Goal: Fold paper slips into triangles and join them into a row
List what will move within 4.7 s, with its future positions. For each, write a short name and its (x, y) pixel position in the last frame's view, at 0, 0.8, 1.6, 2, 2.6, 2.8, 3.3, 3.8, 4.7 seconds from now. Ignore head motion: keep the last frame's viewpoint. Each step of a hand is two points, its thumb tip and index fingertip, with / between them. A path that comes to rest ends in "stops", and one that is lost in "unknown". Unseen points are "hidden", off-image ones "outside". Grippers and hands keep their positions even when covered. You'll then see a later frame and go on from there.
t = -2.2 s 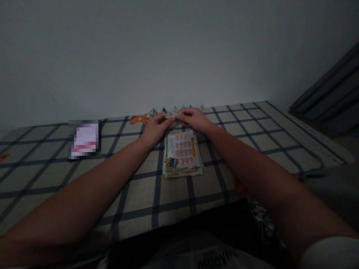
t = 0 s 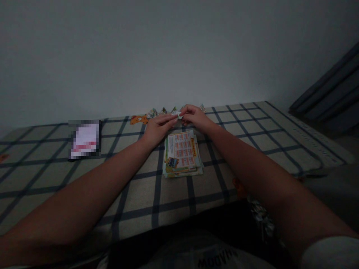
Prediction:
left hand: (177, 121)/(178, 118) (175, 120)/(171, 108) (173, 118)/(171, 114) (175, 121)/(173, 117) (176, 119)/(173, 120) (177, 120)/(174, 122) (177, 120)/(174, 123) (175, 117)/(172, 120) (172, 117)/(169, 117)
right hand: (181, 118)/(182, 116) (177, 116)/(175, 114) (175, 116)/(175, 119) (175, 118)/(178, 121) (176, 115)/(178, 120) (176, 115)/(180, 120) (176, 110)/(181, 120) (174, 115)/(180, 123) (175, 117)/(180, 123)

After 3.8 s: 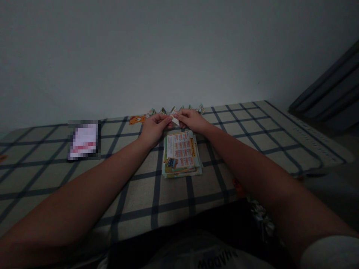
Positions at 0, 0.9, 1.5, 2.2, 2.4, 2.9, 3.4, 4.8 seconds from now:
right hand: (173, 115)/(179, 123) (174, 117)/(179, 123) (175, 116)/(180, 125) (175, 120)/(181, 127) (172, 124)/(180, 128) (174, 119)/(171, 116) (175, 118)/(172, 118) (177, 119)/(171, 112)

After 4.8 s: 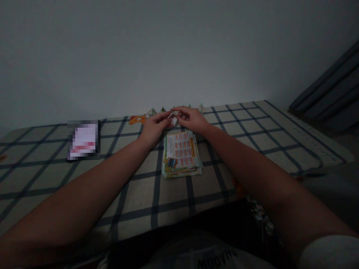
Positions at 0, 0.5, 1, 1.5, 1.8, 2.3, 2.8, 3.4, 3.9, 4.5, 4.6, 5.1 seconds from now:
left hand: (173, 120)/(173, 114) (173, 118)/(170, 110) (176, 123)/(171, 111) (176, 122)/(174, 125) (178, 124)/(174, 129) (178, 123)/(173, 131) (177, 123)/(172, 131) (178, 122)/(175, 132) (177, 123)/(169, 135) (173, 124)/(170, 134) (174, 125)/(170, 135) (175, 120)/(174, 130)
right hand: (177, 119)/(170, 112) (179, 120)/(172, 118) (176, 121)/(171, 112) (177, 119)/(175, 114) (174, 117)/(179, 118) (173, 118)/(182, 123) (172, 117)/(179, 123) (173, 114)/(180, 122) (172, 121)/(181, 125) (172, 120)/(181, 125) (172, 120)/(182, 125) (175, 117)/(178, 120)

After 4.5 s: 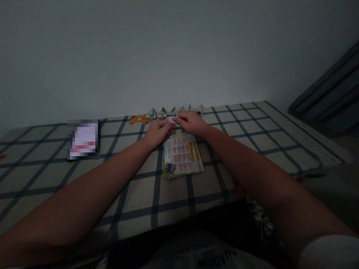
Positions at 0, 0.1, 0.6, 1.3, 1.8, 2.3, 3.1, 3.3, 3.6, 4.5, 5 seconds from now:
left hand: (174, 124)/(170, 134) (174, 125)/(171, 135) (175, 120)/(174, 130) (174, 120)/(173, 120) (174, 120)/(174, 120) (173, 119)/(172, 119) (168, 113)/(165, 115) (167, 113)/(163, 115) (166, 115)/(163, 111) (174, 119)/(166, 109) (176, 120)/(174, 117)
right hand: (172, 120)/(181, 125) (173, 120)/(182, 125) (175, 117)/(179, 120) (175, 121)/(177, 122) (175, 122)/(176, 122) (175, 121)/(178, 122) (177, 113)/(178, 113) stops

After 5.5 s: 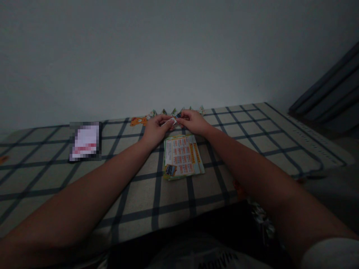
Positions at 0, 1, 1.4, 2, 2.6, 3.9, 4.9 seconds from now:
left hand: (176, 121)/(173, 120) (176, 121)/(175, 125) (177, 123)/(175, 125) (176, 121)/(173, 126) (175, 120)/(172, 125) (173, 118)/(170, 126) (169, 114)/(170, 125)

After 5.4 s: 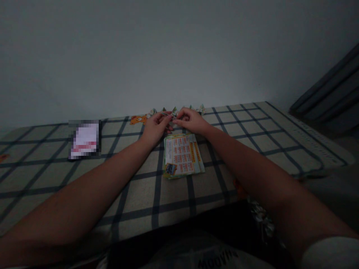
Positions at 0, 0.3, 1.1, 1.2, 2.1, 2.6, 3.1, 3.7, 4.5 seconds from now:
left hand: (173, 116)/(173, 115) (174, 118)/(174, 115) (173, 122)/(173, 110) stops
right hand: (173, 122)/(179, 120) (174, 118)/(177, 119) (174, 120)/(174, 121) (175, 120)/(174, 120) (180, 124)/(179, 125) stops

